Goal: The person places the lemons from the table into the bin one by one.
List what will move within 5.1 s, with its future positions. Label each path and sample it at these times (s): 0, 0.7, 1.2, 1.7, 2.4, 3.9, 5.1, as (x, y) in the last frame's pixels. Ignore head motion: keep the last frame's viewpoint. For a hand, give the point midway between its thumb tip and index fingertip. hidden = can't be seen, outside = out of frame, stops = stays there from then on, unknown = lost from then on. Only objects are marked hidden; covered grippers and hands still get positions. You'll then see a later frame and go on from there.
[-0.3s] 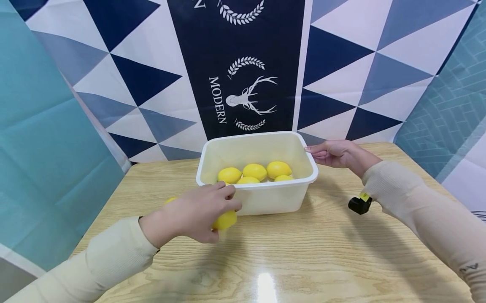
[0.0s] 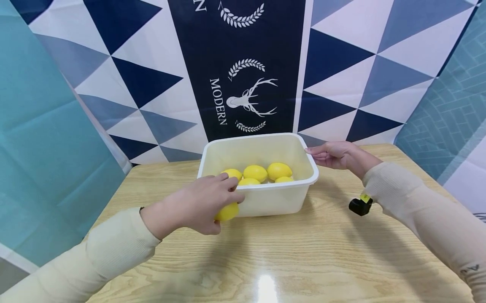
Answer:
yellow lemon: (226, 210) (230, 193) (232, 175) (236, 161) (239, 157) hidden hidden
left hand: (235, 214) (240, 197) (242, 180) (246, 166) (255, 161) (248, 170) (201, 175)

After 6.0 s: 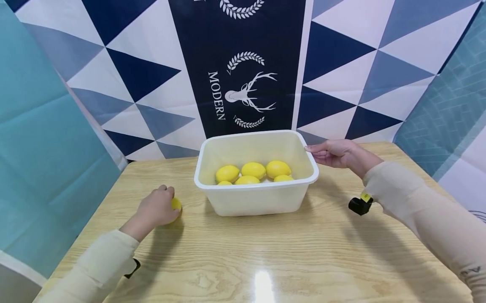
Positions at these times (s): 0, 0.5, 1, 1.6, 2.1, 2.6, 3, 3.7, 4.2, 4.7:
yellow lemon with green tip: (172, 207) (172, 205) (171, 207) (171, 212) (170, 216) (177, 218) (180, 218) (185, 218) (189, 222) (192, 222)
left hand: (182, 204) (181, 204) (180, 207) (182, 213) (180, 219) (188, 219) (191, 219) (196, 220) (199, 223) (202, 224)

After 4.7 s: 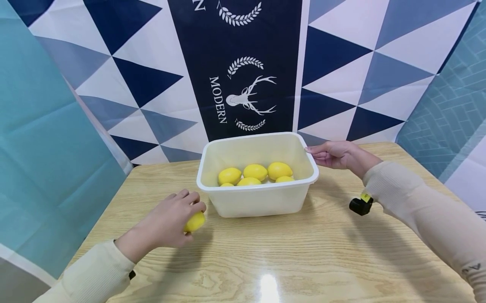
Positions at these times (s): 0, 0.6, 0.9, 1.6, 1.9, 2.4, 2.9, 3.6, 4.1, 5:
yellow lemon with green tip: (194, 221) (197, 222) (198, 222) (199, 200) (202, 191) (205, 173) (208, 161) (218, 153) (226, 151) (234, 177)
left hand: (204, 223) (206, 225) (208, 224) (210, 205) (213, 197) (215, 179) (217, 167) (231, 158) (239, 154) (247, 168)

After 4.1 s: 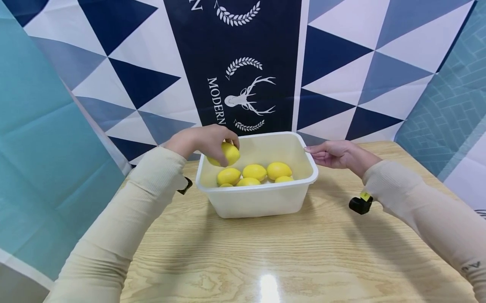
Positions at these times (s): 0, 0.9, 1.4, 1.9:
yellow lemon with green tip: (226, 154) (234, 180) stops
left hand: (238, 157) (247, 171) (244, 166) (226, 160)

